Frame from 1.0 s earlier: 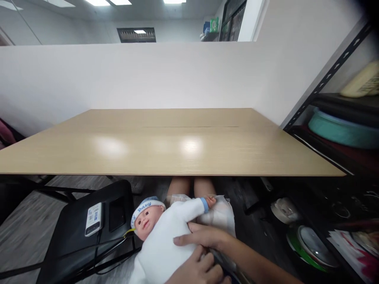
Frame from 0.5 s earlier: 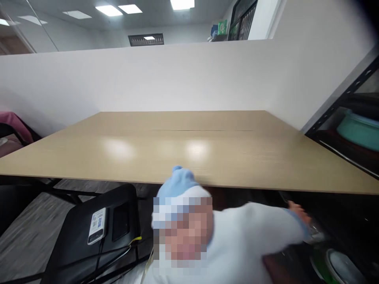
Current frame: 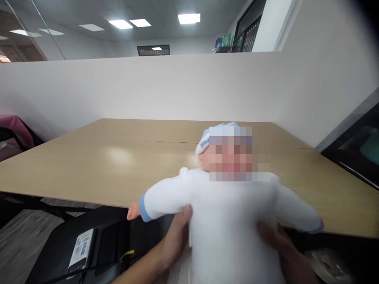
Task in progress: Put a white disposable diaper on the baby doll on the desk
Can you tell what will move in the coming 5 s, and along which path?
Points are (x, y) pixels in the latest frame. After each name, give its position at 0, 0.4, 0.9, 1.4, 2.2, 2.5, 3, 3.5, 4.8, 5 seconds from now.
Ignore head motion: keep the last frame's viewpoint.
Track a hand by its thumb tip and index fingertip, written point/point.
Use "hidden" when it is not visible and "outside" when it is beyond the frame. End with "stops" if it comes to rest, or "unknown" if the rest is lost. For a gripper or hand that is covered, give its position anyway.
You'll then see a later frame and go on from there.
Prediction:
baby doll in white outfit: (232, 245) (218, 208) (213, 168) (207, 153) (204, 142) (204, 140) stops
left hand: (195, 217)/(211, 204) (202, 176)/(205, 173) (202, 145)/(204, 147) (200, 137)/(202, 138) (198, 129)/(202, 131) (197, 130)/(200, 130) (196, 129)/(200, 130) (196, 129)/(200, 130) (195, 130)/(199, 132) (195, 134)/(198, 133)
right hand: (255, 217)/(245, 200) (232, 183)/(229, 174) (221, 149)/(216, 148) (213, 138)/(211, 137) (212, 131)/(210, 133) (212, 134)/(209, 134) (211, 135)/(208, 135) (212, 134)/(209, 137) stops

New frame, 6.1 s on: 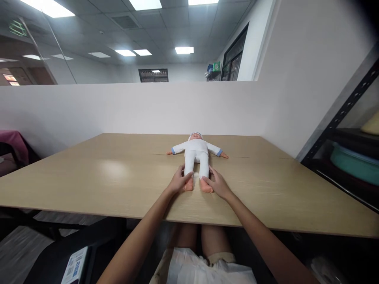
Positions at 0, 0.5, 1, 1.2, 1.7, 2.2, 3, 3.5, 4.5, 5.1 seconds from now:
white disposable diaper: (204, 271) (204, 271) outside outside (197, 237) (208, 230) (205, 233) (204, 234) (203, 228) (204, 216)
left hand: (193, 172)/(189, 163) (182, 270)/(187, 252) outside outside (178, 200)/(177, 202) (182, 197)/(182, 190) (181, 205)/(181, 201) (171, 199)/(172, 199) (202, 183)/(210, 183) (213, 159)/(217, 153)
right hand: (204, 176)/(207, 166) (225, 245)/(218, 229) (192, 263)/(195, 264) (189, 257)/(187, 252) unknown

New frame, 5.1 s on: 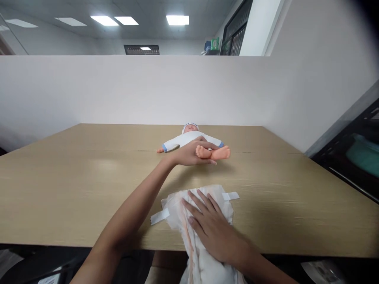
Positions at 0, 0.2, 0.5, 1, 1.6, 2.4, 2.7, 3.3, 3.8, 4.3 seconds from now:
baby doll in white outfit: (192, 140) (191, 136) (189, 135) (187, 133) (186, 134) (195, 146) (193, 147) stops
white disposable diaper: (204, 237) (204, 223) (200, 201) (196, 185) (193, 182) stops
left hand: (217, 165)/(222, 155) (214, 156)/(216, 149) (210, 150)/(214, 141) (206, 144)/(211, 135) (205, 144)/(212, 132) (204, 179)/(214, 171) (191, 184)/(198, 174) (173, 193)/(183, 179) (173, 198)/(184, 181) (175, 203)/(186, 181)
right hand: (191, 218)/(182, 200) (190, 197)/(182, 184) (186, 177)/(182, 167) (185, 163)/(182, 158) (212, 167)/(208, 170) (212, 175)/(208, 160) (215, 180)/(201, 170) (220, 176)/(209, 177) (223, 180)/(209, 177) (215, 187)/(205, 178)

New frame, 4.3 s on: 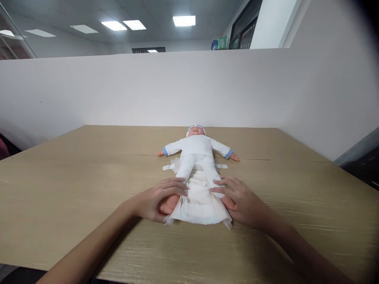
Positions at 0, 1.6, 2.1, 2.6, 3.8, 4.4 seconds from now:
baby doll in white outfit: (197, 155) (198, 158) (197, 168) stops
white disposable diaper: (199, 196) (197, 166) (198, 176) (198, 178) stops
left hand: (175, 225)/(189, 196) (189, 147)/(188, 150) unknown
right hand: (224, 203)/(212, 192) (213, 155)/(214, 160) (209, 163)/(210, 160) (216, 160)/(212, 161) (214, 165)/(212, 163) unknown

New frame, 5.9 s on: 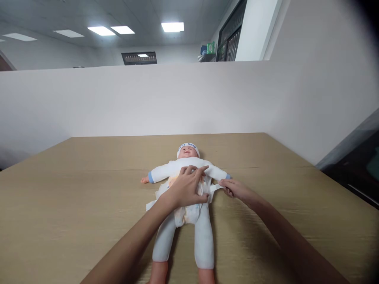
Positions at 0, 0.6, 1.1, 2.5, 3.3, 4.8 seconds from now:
left hand: (207, 196)/(209, 167) (207, 193)/(208, 164) (196, 181)/(203, 174) (196, 180)/(204, 173) (196, 180)/(204, 173) (155, 196)/(152, 203)

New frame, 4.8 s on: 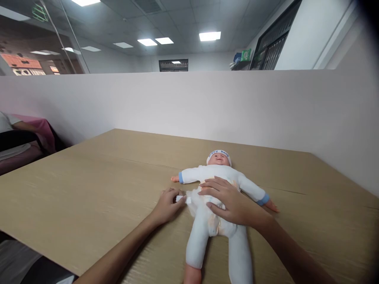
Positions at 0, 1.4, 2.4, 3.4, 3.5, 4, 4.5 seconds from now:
left hand: (186, 197)/(182, 203) (203, 182)/(200, 193) (209, 181)/(207, 189) (215, 256)/(214, 248) (213, 246)/(209, 236) (218, 228)/(211, 230) (213, 223)/(203, 217)
right hand: (210, 205)/(200, 198) (212, 201)/(207, 182) (213, 200)/(208, 180) (237, 280)/outside (245, 268)/(239, 271) (226, 230)/(229, 230) (232, 225)/(240, 217)

